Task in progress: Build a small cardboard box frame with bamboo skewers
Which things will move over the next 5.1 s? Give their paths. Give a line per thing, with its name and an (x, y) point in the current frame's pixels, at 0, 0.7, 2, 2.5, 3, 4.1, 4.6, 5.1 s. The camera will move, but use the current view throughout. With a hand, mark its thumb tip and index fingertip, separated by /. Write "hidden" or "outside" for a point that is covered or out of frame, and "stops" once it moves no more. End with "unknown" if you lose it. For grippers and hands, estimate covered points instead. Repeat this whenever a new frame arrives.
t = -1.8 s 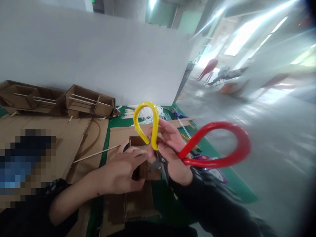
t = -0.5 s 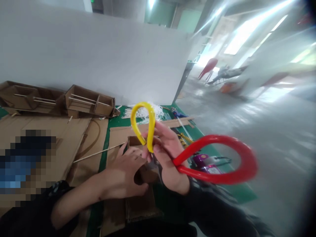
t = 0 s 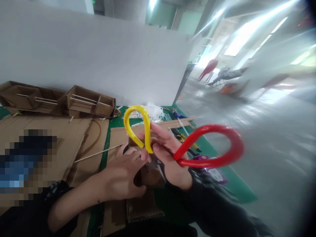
scissors with red and yellow handles: (157, 161) (163, 164) (160, 158) (160, 158) (164, 159) (158, 166) (159, 173) (164, 180)
small cardboard box with holes: (151, 176) (155, 180) (157, 182) (158, 182) (158, 182) (155, 186) (159, 186) (158, 183)
left hand: (146, 188)/(152, 164) (152, 192)/(154, 167) (149, 198)/(153, 169) (152, 203)/(151, 172) (152, 203)/(153, 168) (153, 202)/(152, 174) (155, 202)/(164, 171) (162, 193)/(156, 164)
right hand: (154, 145)/(152, 123) (162, 150)/(155, 131) (158, 142)/(153, 124) (157, 142)/(152, 141) (169, 147)/(159, 145) (188, 130)/(176, 144) (185, 133)/(186, 158) (197, 142)/(193, 173)

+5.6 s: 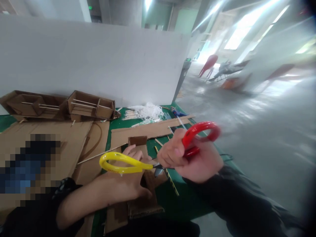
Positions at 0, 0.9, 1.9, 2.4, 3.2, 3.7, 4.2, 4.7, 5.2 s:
scissors with red and yellow handles: (159, 167) (162, 162) (161, 157) (161, 157) (158, 156) (158, 157) (166, 154) stops
small cardboard box with holes: (155, 179) (153, 177) (156, 176) (159, 176) (158, 171) (155, 168) (152, 169) (154, 175) (154, 175)
left hand: (154, 197)/(152, 163) (152, 185)/(146, 173) (160, 190)/(153, 167) (164, 197)/(150, 166) (161, 187)/(149, 168) (157, 177)/(150, 157) (152, 182)/(153, 154) (144, 183)/(158, 160) (144, 182)/(160, 160)
right hand: (179, 129)/(185, 156) (187, 133)/(191, 156) (190, 134)/(187, 155) (191, 132)/(186, 150) (192, 136)/(183, 157) (192, 133)/(181, 156) (230, 123)/(212, 152) (212, 123)/(202, 145) (208, 123)/(201, 147)

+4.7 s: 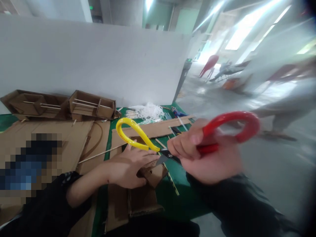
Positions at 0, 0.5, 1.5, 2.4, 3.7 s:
scissors with red and yellow handles: (165, 153) (165, 154) (164, 155) (156, 156) (157, 158)
left hand: (145, 182)/(159, 160) (145, 181)/(160, 159) (145, 180)/(156, 169) (143, 181)/(154, 168) (159, 191)/(150, 167)
right hand: (213, 122)/(202, 143) (209, 122)/(202, 145) (191, 132)/(196, 151) (184, 130)/(185, 150) (192, 139)/(183, 163)

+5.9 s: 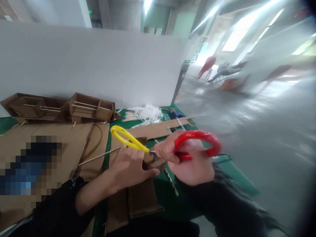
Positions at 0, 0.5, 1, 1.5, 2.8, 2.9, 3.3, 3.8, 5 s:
small cardboard box with holes: (151, 170) (150, 165) (150, 166) (151, 165) (155, 165) (154, 165) (154, 165) (151, 164) (149, 164)
right hand: (185, 136)/(173, 157) (189, 128)/(176, 145) (190, 127)/(175, 143) (186, 131)/(171, 147) (186, 128)/(171, 145) (185, 129)/(171, 146) (183, 131)/(167, 148) (185, 131)/(167, 147) (187, 126)/(172, 137)

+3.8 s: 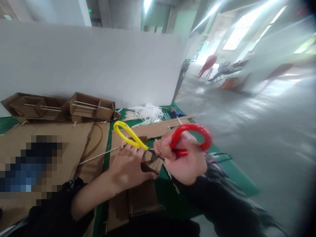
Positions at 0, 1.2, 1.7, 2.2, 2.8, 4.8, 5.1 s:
scissors with red and yellow handles: hidden (156, 146) (157, 149) (190, 131) (178, 132) (157, 112) (151, 119)
small cardboard box with holes: (152, 163) (149, 162) (149, 163) (148, 161) (143, 185) (144, 150) (140, 143)
left hand: (159, 175)/(143, 160) (154, 181)/(150, 148) (153, 177)/(145, 154) (147, 176)/(147, 152) (145, 191)/(148, 177) (140, 139)/(135, 144) (136, 132)/(133, 139)
right hand: (186, 130)/(167, 146) (188, 124)/(172, 135) (205, 126)/(185, 141) (256, 115)/(246, 113) (212, 103)/(198, 109) (150, 116)/(157, 114) (147, 124)/(155, 118)

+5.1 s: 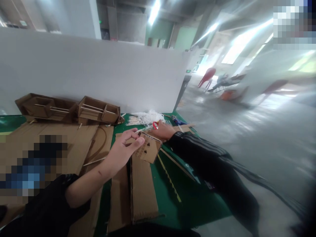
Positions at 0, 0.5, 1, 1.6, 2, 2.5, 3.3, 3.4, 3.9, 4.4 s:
scissors with red and yellow handles: (157, 126) (167, 138) stops
small cardboard box with holes: (147, 147) (146, 147) (130, 142) (124, 143) (124, 143) (126, 146) (146, 161) (147, 161) (152, 168) (158, 177)
pair of short bamboo skewers: (175, 163) (165, 153) (164, 151) (154, 158) (151, 154) (150, 154) hidden hidden hidden hidden
left hand: (144, 138)/(140, 144) (145, 140)/(142, 144) (124, 130)/(139, 135) (122, 136)/(136, 136) (120, 133)/(136, 135) (118, 131)/(128, 133) (138, 139)/(136, 149) (139, 140)/(136, 151) (144, 148)/(143, 157) (148, 156)/(148, 164)
right hand: (150, 130)/(158, 125) (169, 157)/(169, 154) (171, 156)/(169, 154) (163, 163)/(160, 166) (158, 159)/(157, 163) (156, 161)/(156, 168) (153, 159)/(152, 166) (155, 160)/(154, 166) unknown

